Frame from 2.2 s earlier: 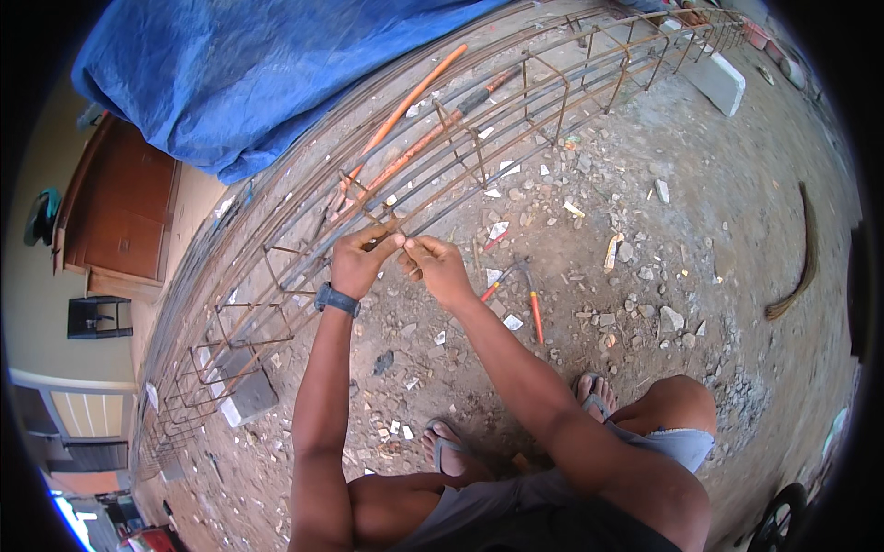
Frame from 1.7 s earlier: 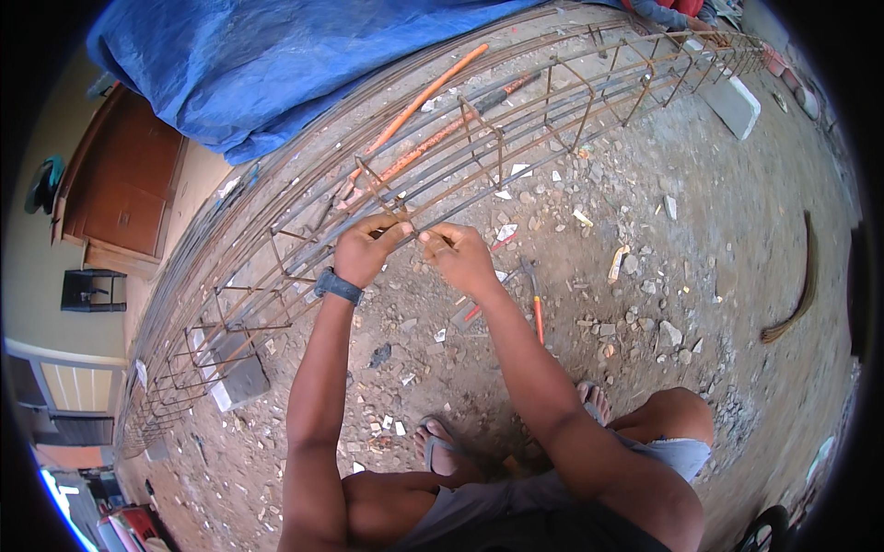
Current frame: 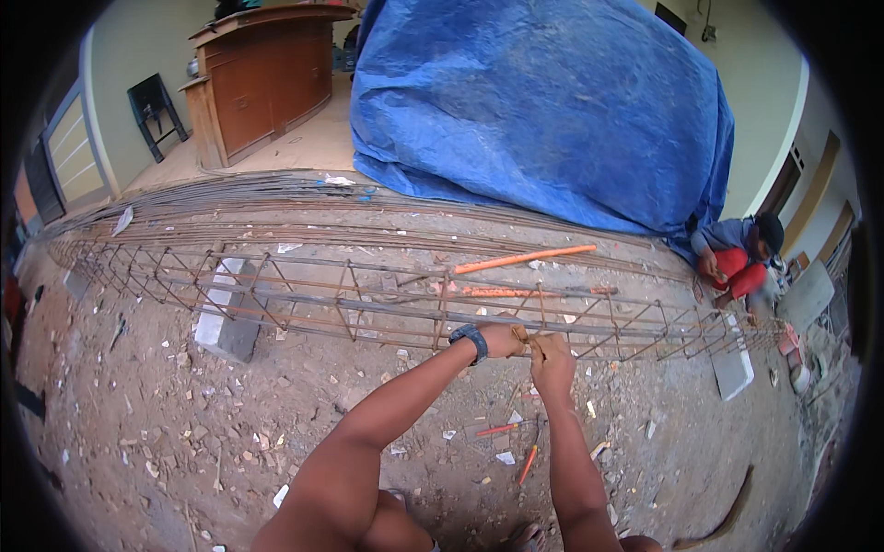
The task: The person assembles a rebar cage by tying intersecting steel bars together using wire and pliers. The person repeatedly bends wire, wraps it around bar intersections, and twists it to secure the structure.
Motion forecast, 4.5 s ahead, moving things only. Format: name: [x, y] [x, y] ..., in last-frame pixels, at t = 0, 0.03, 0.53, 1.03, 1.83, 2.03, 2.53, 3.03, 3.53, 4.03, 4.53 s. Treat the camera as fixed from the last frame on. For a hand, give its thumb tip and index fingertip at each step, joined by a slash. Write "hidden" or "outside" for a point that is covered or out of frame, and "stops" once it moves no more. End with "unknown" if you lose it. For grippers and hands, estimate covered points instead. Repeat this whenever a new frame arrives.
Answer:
pliers with orange handles: [524, 437] [524, 437] [524, 437] [524, 437] [524, 437] [524, 437] [522, 432] [516, 417] [505, 398] [508, 393] [508, 392]
thin piece of tie wire: [530, 341] [527, 340] [526, 339] [517, 351] [512, 351] [507, 347] [513, 345] stops
left hand: [520, 347]/[518, 342] [519, 349]/[518, 345] [520, 337]/[516, 341] [514, 337]/[513, 338] [510, 335]/[515, 337] [510, 340]/[514, 336] [517, 343]/[517, 336] [509, 341]/[512, 335] [510, 344]/[514, 337] [505, 353]/[516, 338] [513, 364]/[517, 338]
right hand: [535, 345]/[533, 339] [533, 345]/[532, 340] [535, 339]/[530, 341] [519, 360]/[522, 352] [516, 346]/[507, 346] [517, 354]/[503, 357] [524, 446]/[529, 442] [519, 397]/[518, 388] [506, 385]/[504, 372] stops

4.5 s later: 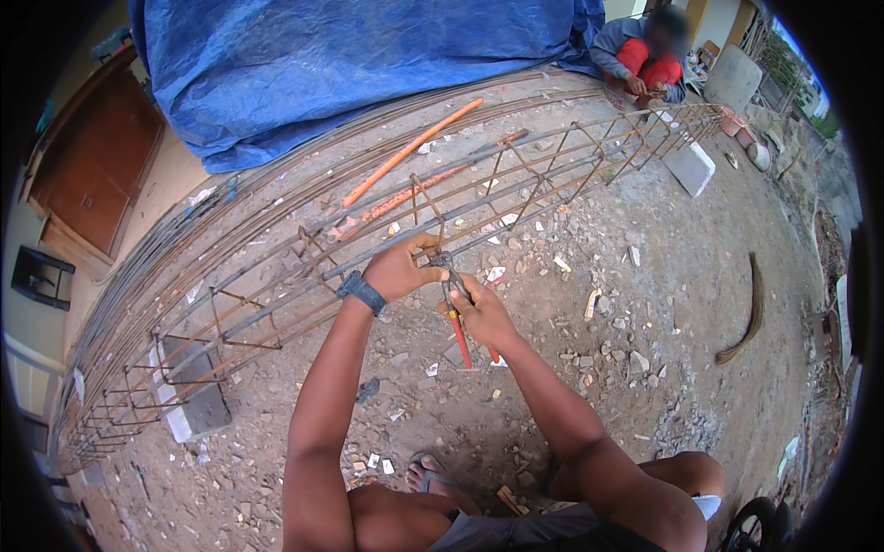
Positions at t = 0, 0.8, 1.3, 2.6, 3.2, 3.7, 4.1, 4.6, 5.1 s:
pliers with orange handles: [460, 308] [473, 311] [493, 292] [476, 305] [465, 313] [459, 316] [458, 326] [659, 300] [659, 300]
left hand: [446, 276]/[438, 244] [443, 263]/[435, 246] [437, 253]/[437, 248] [431, 249]/[434, 244] [426, 248]/[432, 246] [429, 251]/[435, 247] [434, 253]/[434, 244] [417, 258]/[412, 248] [454, 316]/[426, 281]
right hand: [453, 294]/[446, 281] [453, 303]/[450, 305] [492, 303]/[502, 284] [477, 329]/[490, 310] [460, 334]/[461, 346] [465, 340]/[453, 340] [477, 355]/[465, 364] [645, 359]/[649, 356] [721, 369]/[719, 378]

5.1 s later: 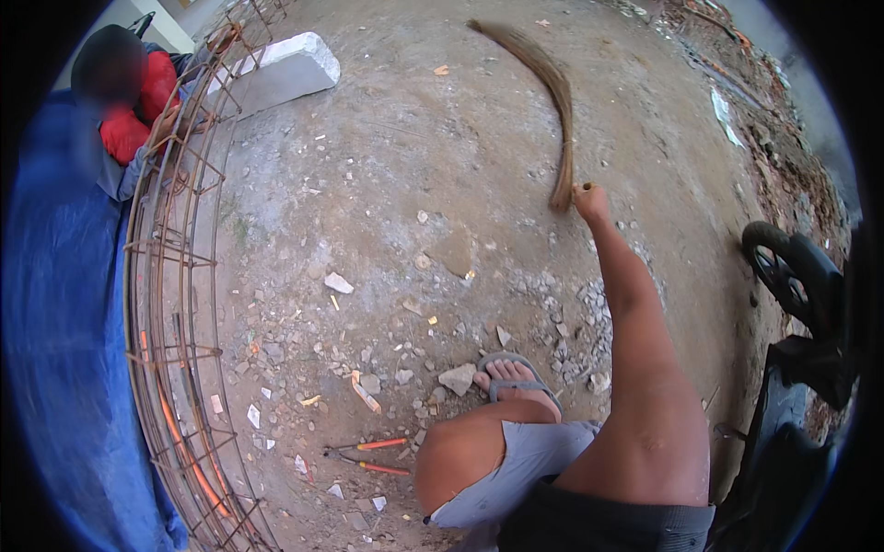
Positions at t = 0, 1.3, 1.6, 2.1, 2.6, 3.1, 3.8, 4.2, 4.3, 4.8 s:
left hand: outside/[293, 545] [479, 231]/[473, 225] [501, 237]/[494, 230] [510, 248]/[508, 253] [506, 249]/[505, 256] [510, 247]/[509, 254] [508, 247]/[506, 255] [499, 245]/[497, 234] stops
right hand: [578, 186]/[586, 192] [515, 226]/[513, 232] [521, 227]/[516, 229] [515, 229]/[515, 231] [518, 229]/[516, 233] [515, 230]/[513, 235] [519, 230]/[519, 239] [520, 229]/[515, 238] [516, 227]/[512, 235] [518, 232]/[519, 238]

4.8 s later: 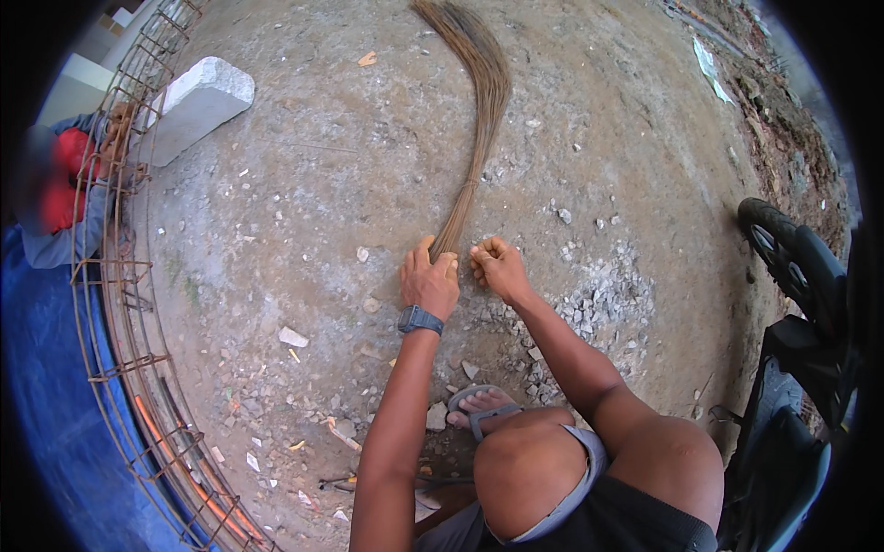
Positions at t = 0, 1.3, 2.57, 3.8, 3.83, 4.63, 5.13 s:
bundle of rusty tie wire: [490, 108] [490, 108] [549, 93] [535, 79] stops
thin piece of tie wire: [471, 254] [435, 295] [326, 511] outside outside [399, 455] [412, 431]
left hand: [455, 266]/[451, 256] [425, 272]/[425, 263] [318, 514]/[322, 522] outside outside [405, 467]/[393, 456] [414, 449]/[416, 444]
right hand: [473, 250]/[475, 256] [443, 309]/[439, 320] [537, 155]/[540, 159] [374, 434]/[373, 427] [372, 429]/[372, 422] [412, 453]/[410, 448] [415, 418]/[420, 409]

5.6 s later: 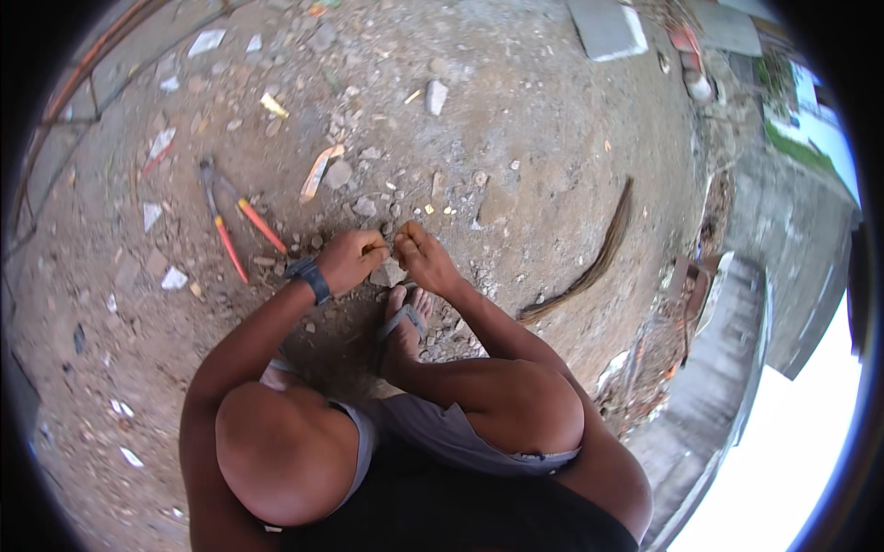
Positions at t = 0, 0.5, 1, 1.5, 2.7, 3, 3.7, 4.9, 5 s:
thin piece of tie wire: [389, 247] [417, 272] [390, 232] [345, 233] [346, 230] [347, 234] [356, 239] [351, 252] [355, 256]
left hand: [386, 252]/[380, 255] [392, 265]/[387, 263] [377, 229]/[377, 235] [334, 240]/[328, 250] [341, 250]/[340, 257] [346, 247]/[342, 256] [351, 245]/[353, 252] [332, 259]/[340, 259] [334, 260]/[342, 261]
right hand: [401, 241]/[400, 245] [449, 282]/[446, 279] [404, 239]/[421, 194] [364, 251]/[371, 237] [357, 228]/[354, 226] [359, 232]/[354, 224] [368, 249]/[355, 224] [383, 256]/[374, 220] [373, 257]/[363, 219]

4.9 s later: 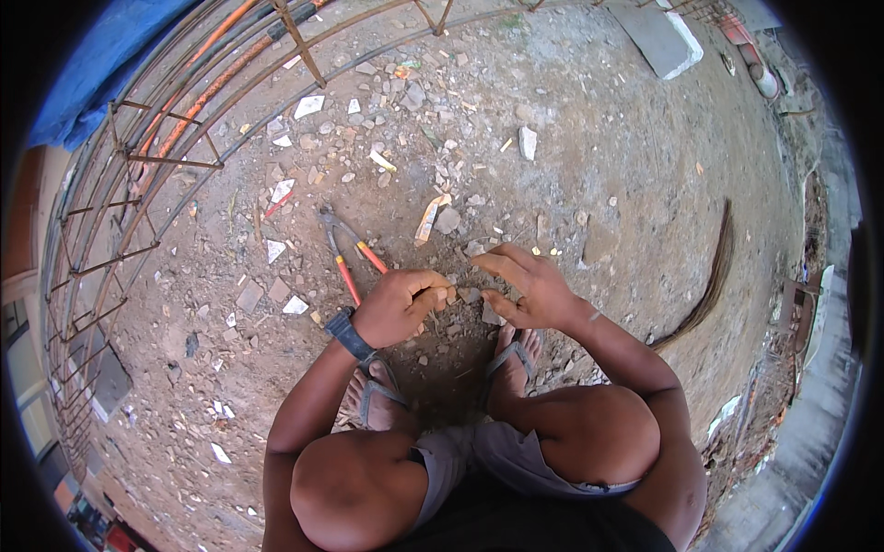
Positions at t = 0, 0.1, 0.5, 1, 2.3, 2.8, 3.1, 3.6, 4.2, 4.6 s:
thin piece of tie wire: [459, 286] [462, 289] [451, 283] [403, 286] [397, 290] [411, 282] [404, 292] [416, 292] [404, 284] [403, 292]
left hand: [441, 291]/[448, 292] [443, 292]/[450, 294] [438, 292]/[445, 295] [386, 313]/[380, 312] [382, 315]/[374, 314] [392, 307]/[382, 304] [390, 307]/[386, 308] [400, 311]/[391, 310] [398, 306]/[396, 297] [383, 307]/[380, 303]
right hand: [488, 289]/[478, 256] [479, 290]/[469, 255] [464, 282]/[451, 254] [417, 288]/[423, 290] [413, 283]/[425, 289] [426, 268]/[437, 280] [414, 292]/[420, 281] [428, 287]/[446, 300] [418, 296]/[425, 291] [419, 295]/[422, 291]

